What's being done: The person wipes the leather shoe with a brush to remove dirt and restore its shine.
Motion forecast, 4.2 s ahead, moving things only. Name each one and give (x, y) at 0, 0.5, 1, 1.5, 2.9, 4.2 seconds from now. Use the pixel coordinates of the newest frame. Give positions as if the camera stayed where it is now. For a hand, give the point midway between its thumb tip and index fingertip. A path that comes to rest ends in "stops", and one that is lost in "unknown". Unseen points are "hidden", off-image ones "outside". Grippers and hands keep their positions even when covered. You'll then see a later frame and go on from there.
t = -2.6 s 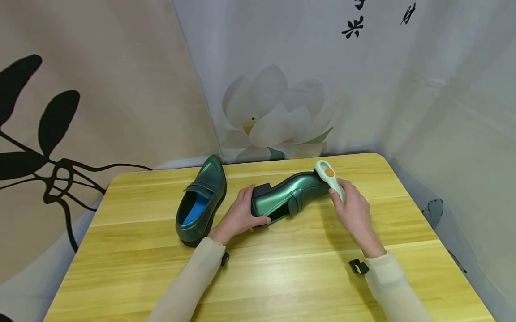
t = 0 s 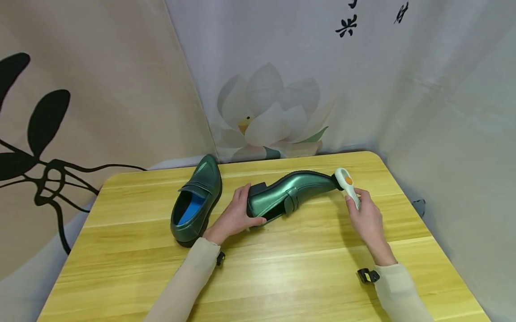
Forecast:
white shoe brush with orange button: (347, 185) (311, 185) (287, 196) (289, 193) (290, 197) (309, 191)
left hand: (253, 201) (254, 201) (259, 199) (265, 201) (265, 201) (260, 197)
right hand: (345, 192) (311, 193) (290, 204) (291, 200) (291, 207) (309, 199)

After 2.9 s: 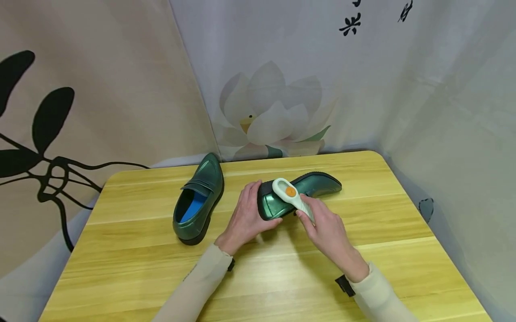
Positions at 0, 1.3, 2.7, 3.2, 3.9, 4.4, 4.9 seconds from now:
white shoe brush with orange button: (292, 196) (311, 190) (288, 192) (321, 179) (326, 180) (340, 181) (343, 182)
right hand: (293, 206) (311, 198) (290, 198) (321, 186) (325, 187) (338, 188) (341, 188)

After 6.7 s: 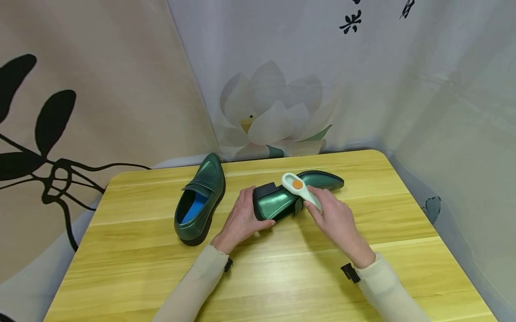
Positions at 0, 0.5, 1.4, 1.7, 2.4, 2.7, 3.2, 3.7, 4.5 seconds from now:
green leather loafer: (293, 196) (292, 193) (285, 183) (281, 184) (282, 183) (282, 182) (283, 184) (278, 177) (215, 150)
white shoe brush with orange button: (300, 189) (343, 179) (355, 180) (355, 180) (352, 181) (350, 182) (347, 183) stops
left hand: (260, 203) (259, 203) (254, 191) (252, 189) (269, 181) (274, 184) (270, 189) (258, 184) (190, 172)
right hand: (302, 196) (342, 186) (355, 185) (355, 186) (352, 187) (349, 188) (347, 188) stops

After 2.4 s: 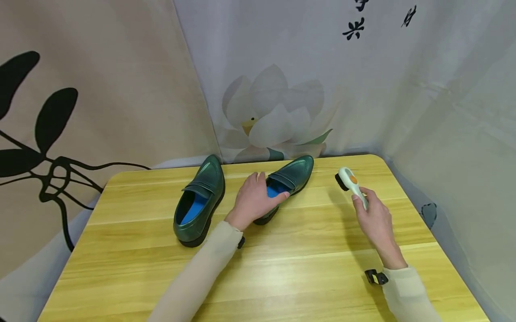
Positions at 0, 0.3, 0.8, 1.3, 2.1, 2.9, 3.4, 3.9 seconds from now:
green leather loafer: (282, 185) (282, 185) (283, 186) (279, 179) (217, 152) (153, 186) (161, 197) (161, 200)
white shoe brush with orange button: (352, 185) (350, 186) (347, 187) (345, 186) (344, 186) (340, 186) stops
left hand: (270, 183) (274, 186) (270, 191) (258, 187) (192, 173) (134, 200) (146, 211) (147, 197)
right hand: (352, 191) (349, 191) (347, 192) (345, 192) (344, 192) (340, 192) stops

